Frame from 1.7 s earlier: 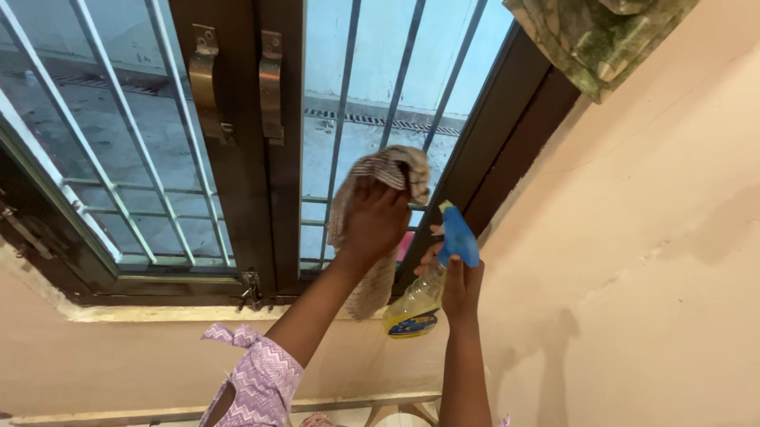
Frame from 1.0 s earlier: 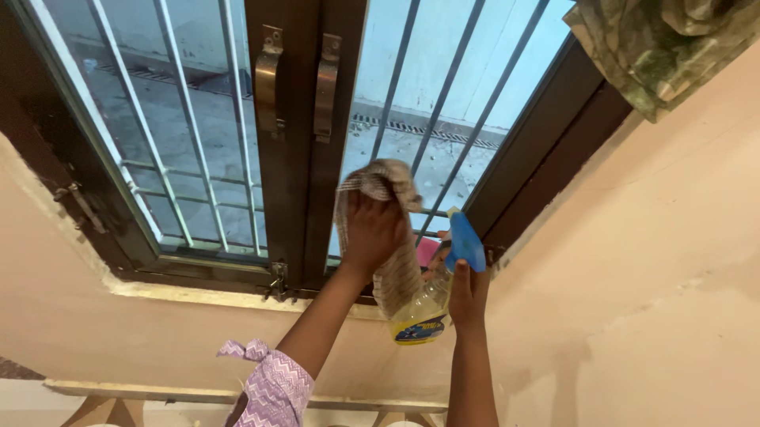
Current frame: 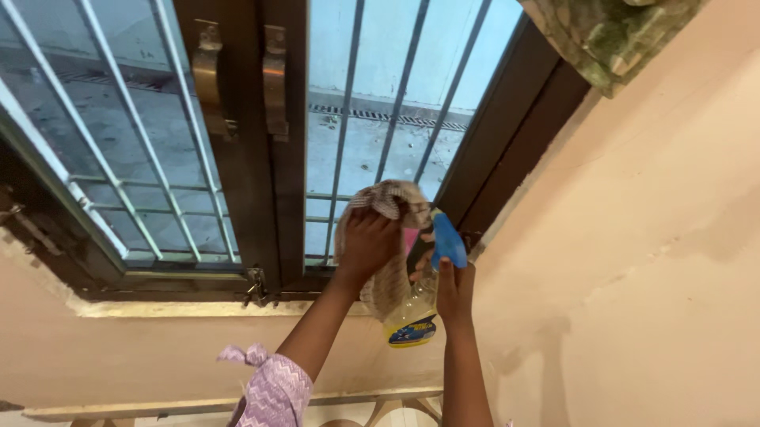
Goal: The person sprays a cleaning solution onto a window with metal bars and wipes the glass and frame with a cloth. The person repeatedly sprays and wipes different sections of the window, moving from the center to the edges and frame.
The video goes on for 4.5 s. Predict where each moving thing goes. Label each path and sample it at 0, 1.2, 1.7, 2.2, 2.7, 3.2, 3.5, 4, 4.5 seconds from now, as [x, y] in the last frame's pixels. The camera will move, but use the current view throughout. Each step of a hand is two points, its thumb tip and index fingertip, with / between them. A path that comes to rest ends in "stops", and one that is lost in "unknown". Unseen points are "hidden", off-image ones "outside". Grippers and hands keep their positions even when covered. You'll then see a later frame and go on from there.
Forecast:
striped cleaning cloth: [385, 241] [392, 248] [368, 257] [355, 250] [396, 241] [355, 272] [344, 269] [362, 216] [408, 213]
spray bottle with blue trigger head: [427, 287] [452, 302] [408, 274] [447, 312] [449, 320] [424, 316] [422, 318] [419, 314] [428, 315]
left hand: [397, 231]/[401, 213] [421, 244]/[422, 230] [392, 247]/[393, 231] [361, 234]/[356, 218] [420, 239]/[421, 224] [365, 257]/[369, 243] [353, 250]/[349, 235] [380, 187]/[371, 165] [426, 206]/[435, 183]
right hand: [445, 256]/[428, 238] [482, 274]/[463, 249] [436, 215]/[407, 223] [472, 276]/[445, 255] [473, 290]/[446, 266] [442, 283]/[418, 261] [442, 286]/[419, 263] [440, 284]/[416, 262] [455, 287]/[429, 260]

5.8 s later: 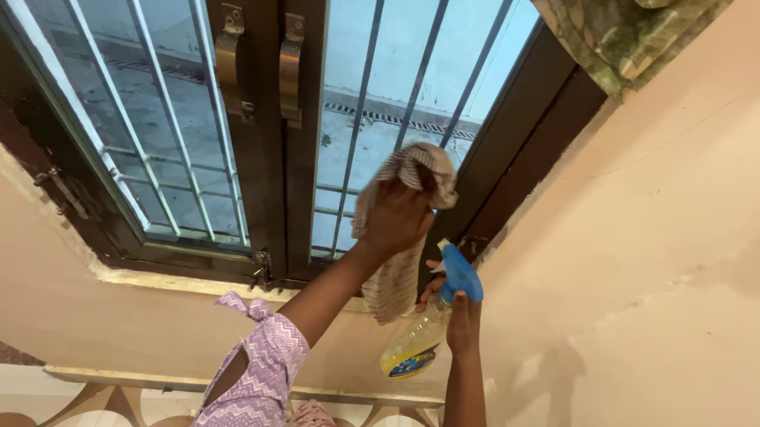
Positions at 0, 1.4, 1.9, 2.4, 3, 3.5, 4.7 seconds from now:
striped cleaning cloth: [400, 217] [411, 214] [359, 219] [370, 214] [370, 225] [345, 233] [362, 226]
spray bottle with blue trigger head: [431, 316] [450, 325] [426, 319] [444, 316] [427, 273] [403, 247] [450, 308]
left hand: [431, 213]/[429, 188] [437, 209]/[445, 194] [377, 197]/[376, 176] [393, 197]/[393, 173] [385, 214]/[387, 203] [368, 216]/[365, 192] [392, 198]/[372, 173]
right hand: [463, 292]/[436, 263] [484, 307]/[457, 269] [456, 292]/[434, 262] [477, 292]/[451, 262] [461, 244]/[443, 217] [422, 200]/[407, 183] [487, 285]/[460, 252]

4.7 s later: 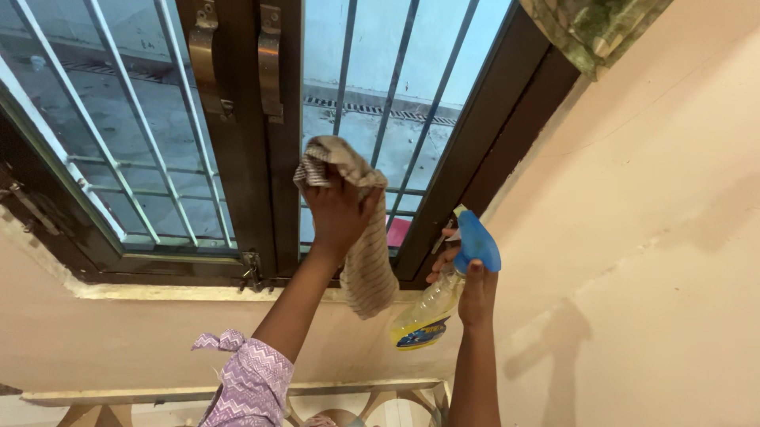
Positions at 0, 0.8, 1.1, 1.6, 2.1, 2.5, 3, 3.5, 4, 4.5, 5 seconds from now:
striped cleaning cloth: [351, 217] [398, 203] [368, 225] [356, 209] [393, 217] [349, 232] [358, 204] [395, 207] [385, 188] [403, 180] [391, 196]
spray bottle with blue trigger head: [445, 288] [457, 300] [446, 297] [453, 305] [454, 304] [445, 302] [443, 305] [444, 304] [392, 227] [382, 209] [330, 234]
left hand: [379, 187]/[357, 164] [427, 197]/[426, 181] [381, 208]/[388, 191] [385, 180]/[360, 155] [415, 209]/[427, 181] [370, 211]/[358, 197] [387, 183]/[372, 180] [434, 204]/[432, 169] [392, 198]/[410, 186] [390, 253]/[370, 210] [348, 249]/[325, 189]
right hand: [480, 262]/[450, 234] [497, 281]/[461, 244] [481, 275]/[449, 243] [486, 285]/[457, 252] [487, 282]/[458, 253] [475, 281]/[447, 250] [473, 287]/[445, 255] [473, 283]/[446, 252] [424, 208]/[426, 172] [379, 198]/[397, 163] [397, 178]/[415, 154]

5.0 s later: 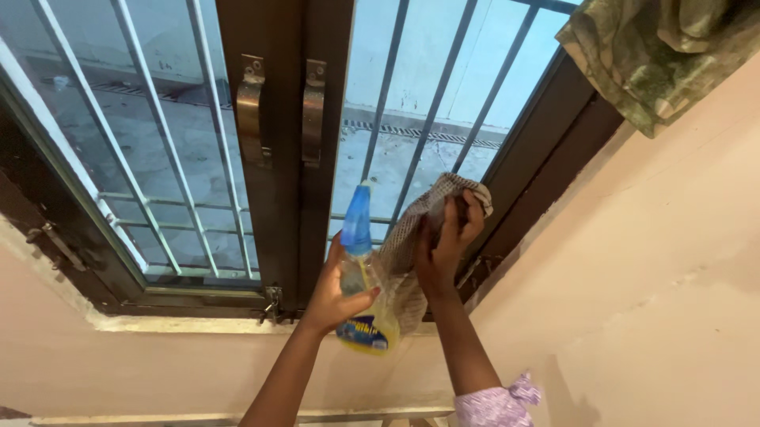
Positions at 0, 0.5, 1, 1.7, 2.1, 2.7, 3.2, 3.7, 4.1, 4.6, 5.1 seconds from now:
striped cleaning cloth: [422, 237] [394, 239] [404, 248] [389, 248] [410, 254] [411, 269] [384, 275] [373, 276] [375, 250] [375, 276] [371, 244]
spray bottle with blue trigger head: [360, 275] [335, 286] [345, 299] [339, 303] [346, 302] [343, 284] [336, 294] [327, 318] [332, 328] [328, 332] [330, 322]
left hand: [378, 291]/[355, 228] [357, 297]/[340, 238] [370, 307]/[350, 248] [366, 307]/[342, 255] [374, 313]/[354, 249] [368, 279]/[356, 238] [365, 290]/[349, 251] [356, 315]/[335, 269] [360, 325]/[339, 272] [359, 328]/[335, 275] [362, 318]/[336, 265]
right hand: [428, 218]/[448, 195] [357, 224]/[364, 196] [380, 226]/[402, 191] [351, 228]/[357, 195] [381, 233]/[399, 198] [387, 248]/[403, 220] [349, 260]/[347, 235] [337, 257]/[338, 230] [337, 240]/[344, 203] [342, 259]/[342, 240] [340, 213]/[344, 177]

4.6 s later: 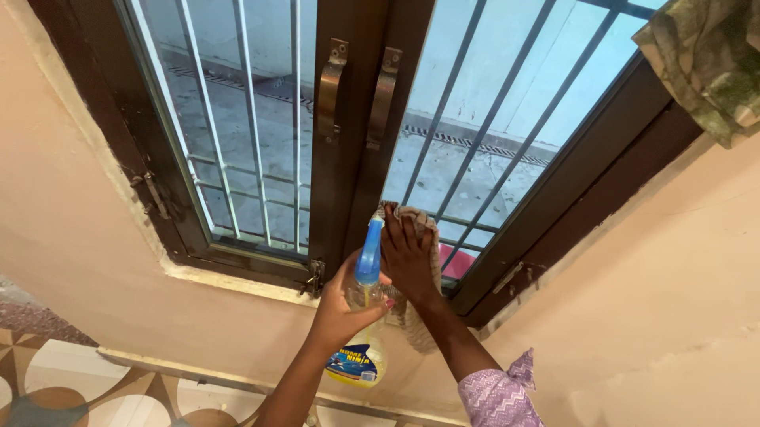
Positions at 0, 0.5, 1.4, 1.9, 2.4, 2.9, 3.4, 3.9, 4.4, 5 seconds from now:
striped cleaning cloth: [412, 264] [413, 230] [431, 232] [417, 267] [419, 246] [418, 263] [415, 246] [447, 241] [443, 243] [419, 240]
spray bottle with blue trigger head: [363, 302] [366, 294] [367, 297] [359, 299] [361, 301] [357, 297] [370, 281] [370, 287] [369, 292] [379, 278]
left hand: [392, 304]/[376, 251] [396, 295]/[378, 242] [397, 300]/[378, 242] [388, 301]/[372, 248] [386, 304]/[374, 247] [381, 299]/[368, 246] [390, 285]/[380, 230] [393, 289]/[378, 237] [392, 297]/[381, 245] [398, 286]/[390, 230]
right hand: [383, 243]/[385, 224] [388, 197]/[397, 162] [400, 203]/[423, 166] [389, 243]/[382, 222] [387, 223]/[393, 190] [389, 243]/[382, 219] [382, 230]/[392, 207] [436, 211]/[466, 190] [431, 206]/[470, 182] [390, 214]/[396, 193]

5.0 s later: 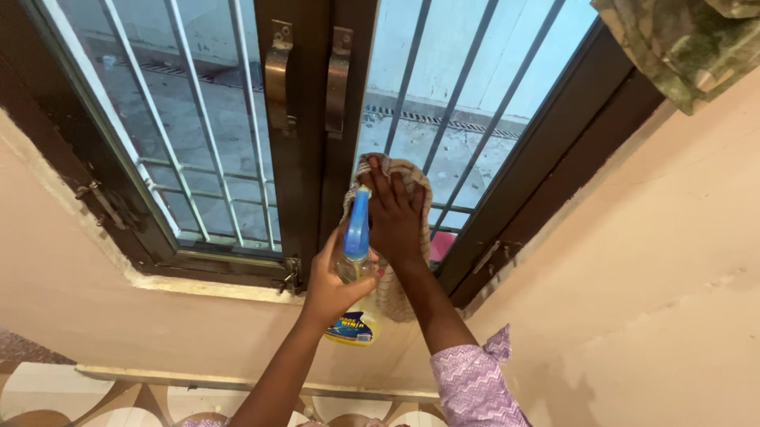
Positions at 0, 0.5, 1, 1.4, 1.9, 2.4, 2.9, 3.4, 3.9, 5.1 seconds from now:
striped cleaning cloth: [394, 228] [427, 236] [395, 222] [395, 235] [388, 226] [390, 227] [412, 221] [426, 226] [394, 214] [430, 224]
spray bottle with blue trigger head: [355, 272] [358, 271] [352, 275] [350, 281] [355, 285] [358, 287] [351, 288] [335, 294] stops
left hand: [375, 277]/[362, 222] [383, 273]/[369, 224] [373, 277]/[361, 225] [370, 285]/[359, 233] [376, 290]/[363, 240] [381, 292]/[366, 238] [376, 291]/[358, 242] [360, 295]/[341, 246] [364, 294]/[345, 243] [362, 299]/[345, 252]
right hand: [362, 204]/[367, 182] [404, 206]/[437, 178] [359, 203]/[360, 175] [359, 222]/[362, 208] [362, 212]/[358, 185] [361, 210]/[360, 177] [388, 190]/[409, 164] [418, 194]/[443, 168] [364, 193]/[361, 163] [420, 188]/[435, 167]

